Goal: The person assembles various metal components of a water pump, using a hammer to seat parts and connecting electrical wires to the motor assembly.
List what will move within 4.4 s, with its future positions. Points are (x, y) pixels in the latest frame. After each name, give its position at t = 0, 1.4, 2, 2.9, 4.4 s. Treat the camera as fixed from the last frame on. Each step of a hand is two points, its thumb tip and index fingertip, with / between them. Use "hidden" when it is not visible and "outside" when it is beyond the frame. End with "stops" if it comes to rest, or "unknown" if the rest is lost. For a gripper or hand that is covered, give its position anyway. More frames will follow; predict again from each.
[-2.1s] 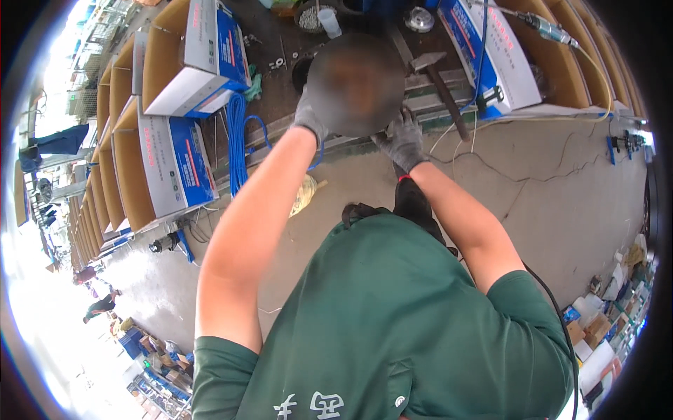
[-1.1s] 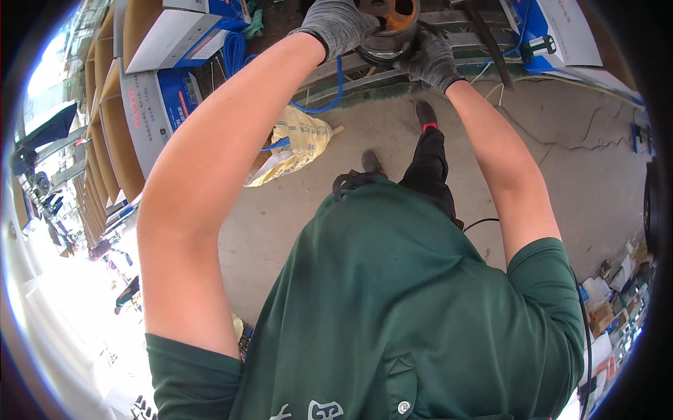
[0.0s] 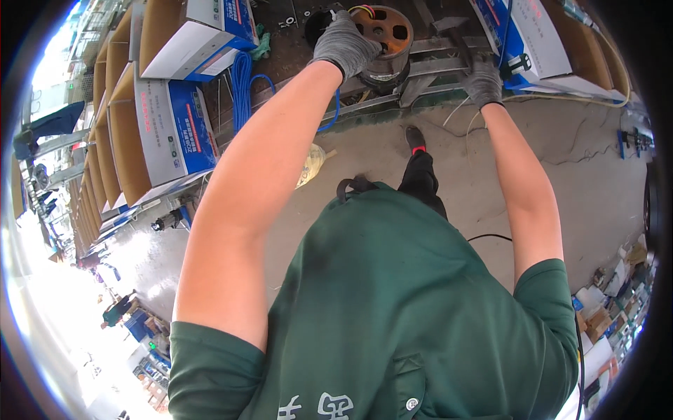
hammer with dark wooden handle: (464, 50) (415, 125) (429, 117) (433, 107) (472, 69)
right hand: (455, 71)/(465, 52) (413, 130)/(422, 118) (425, 121)/(430, 111) (425, 113)/(435, 111) (466, 73)/(471, 65)

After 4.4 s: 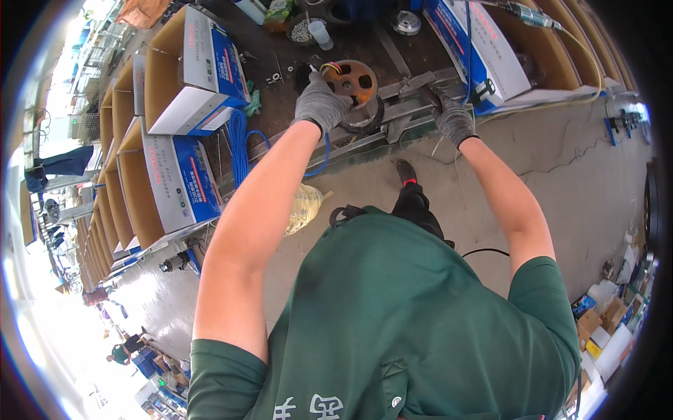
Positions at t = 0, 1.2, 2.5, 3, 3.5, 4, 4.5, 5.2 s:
steel pump motor body with rusty end plate: (354, 94) (345, 95) (349, 98) (349, 98) (349, 98) (352, 97) (341, 90) (337, 112)
hammer with dark wooden handle: (436, 103) (429, 88) stops
coiled blue power cable: (238, 145) (238, 145) (238, 145) (231, 160) (219, 128) (226, 134) (228, 136) (243, 165)
left hand: (347, 99)/(318, 79) (348, 109)/(323, 87) (320, 123)/(312, 120) (327, 147)/(328, 145) (275, 95)/(281, 96) (276, 90)/(277, 89) (270, 102)/(274, 88) (304, 140)/(301, 129)
right hand: (434, 107)/(437, 98) (359, 81)/(353, 67) (393, 130)/(393, 133) (393, 136)/(393, 140) (377, 144)/(376, 140) (372, 118)/(378, 91) (361, 98)/(353, 75) (326, 116)/(311, 111)

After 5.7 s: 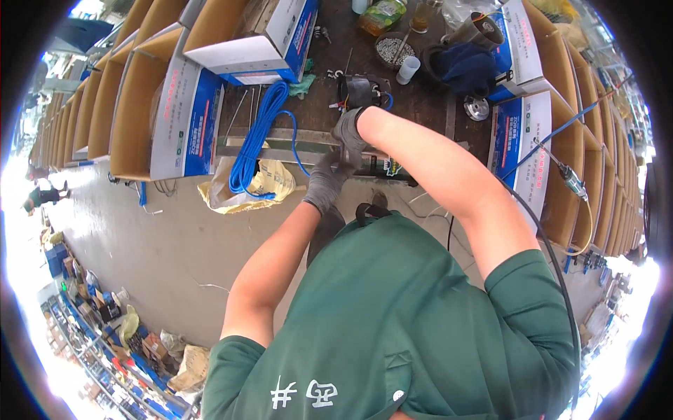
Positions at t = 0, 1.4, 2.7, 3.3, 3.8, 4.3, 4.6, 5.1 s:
steel pump motor body with rusty end plate: (381, 165) (383, 152) (377, 151) (376, 151) (376, 152) (379, 154) (385, 157) (380, 155)
hammer with dark wooden handle: hidden (461, 134) (420, 177) (413, 173) (415, 173) (443, 177) (477, 168) (463, 157)
left hand: (354, 169)/(347, 158) (359, 149)/(354, 140) (355, 163)/(356, 152) (354, 168)/(356, 150) (353, 170)/(356, 152) (351, 172)/(354, 156) (355, 166)/(353, 158) (336, 144)/(339, 139)
right hand: (361, 162)/(348, 140) (466, 141)/(466, 130) (430, 180)/(429, 170) (424, 179)/(416, 164) (424, 179)/(415, 161) (451, 184)/(445, 169) (473, 173)/(480, 159) (412, 174)/(417, 143)

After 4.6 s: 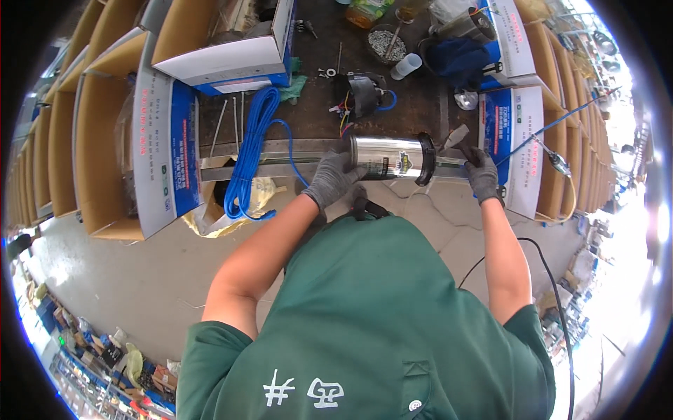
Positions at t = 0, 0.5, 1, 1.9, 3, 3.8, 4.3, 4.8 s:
steel pump motor body with rusty end plate: (389, 159) (384, 157) (382, 156) (405, 126) (413, 152) (407, 167) (407, 166) (408, 196)
hammer with dark wooden handle: (472, 159) (459, 148) (459, 148) (459, 148) (459, 148) (459, 148) hidden hidden
left hand: (358, 171)/(354, 162) (338, 150)/(339, 144) (332, 149)/(336, 148) (430, 141)/(450, 124) (463, 177)/(462, 166) (374, 195)/(370, 180) (393, 173)/(370, 141) (410, 191)/(389, 163)
right hand: (468, 163)/(473, 148) (419, 174)/(418, 140) (418, 166)/(412, 139) (391, 168)/(384, 158) (381, 174)/(372, 167) (456, 170)/(452, 159) (414, 182)/(409, 167) (418, 190)/(410, 173)

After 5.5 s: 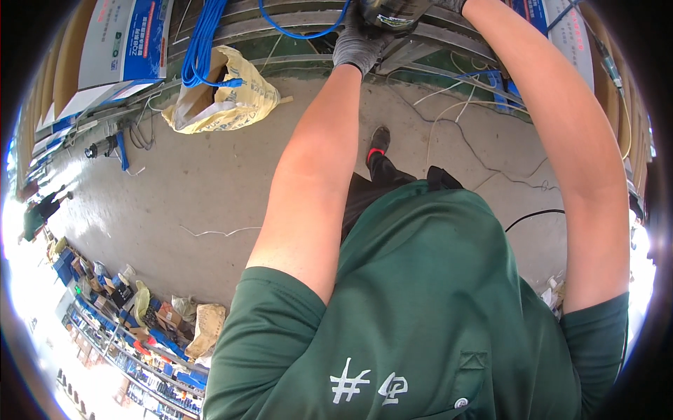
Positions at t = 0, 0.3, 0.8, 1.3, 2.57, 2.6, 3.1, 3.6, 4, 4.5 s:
steel pump motor body with rusty end plate: (393, 10) (396, 12) (399, 14) (399, 9) outside outside outside outside outside outside
hammer with dark wooden handle: hidden hidden hidden hidden (461, 16) (456, 12) outside outside outside outside
left hand: outside outside outside (388, 17)/(370, 3) outside outside outside outside/(349, 1) outside outside
right hand: outside outside outside outside (463, 29)/(469, 14) (463, 27)/(469, 14) outside outside (450, 7)/(453, 2) outside

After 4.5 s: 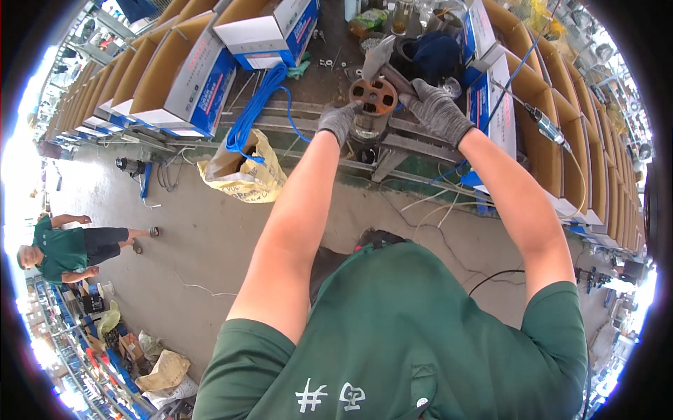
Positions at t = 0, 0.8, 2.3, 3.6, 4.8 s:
steel pump motor body with rusty end plate: (371, 108) (353, 108) (379, 117) (354, 114) (354, 114)
hammer with dark wooden handle: (407, 90) (432, 148) hidden hidden hidden
left hand: (363, 100)/(343, 110) (322, 182)/(323, 179) (249, 217)/(248, 222) (256, 320)/(259, 321) (179, 323)/(181, 323)
right hand: (403, 100)/(410, 95) (422, 145)/(422, 151) (372, 86)/(386, 77) (321, 151)/(318, 148) (231, 269)/(228, 266)

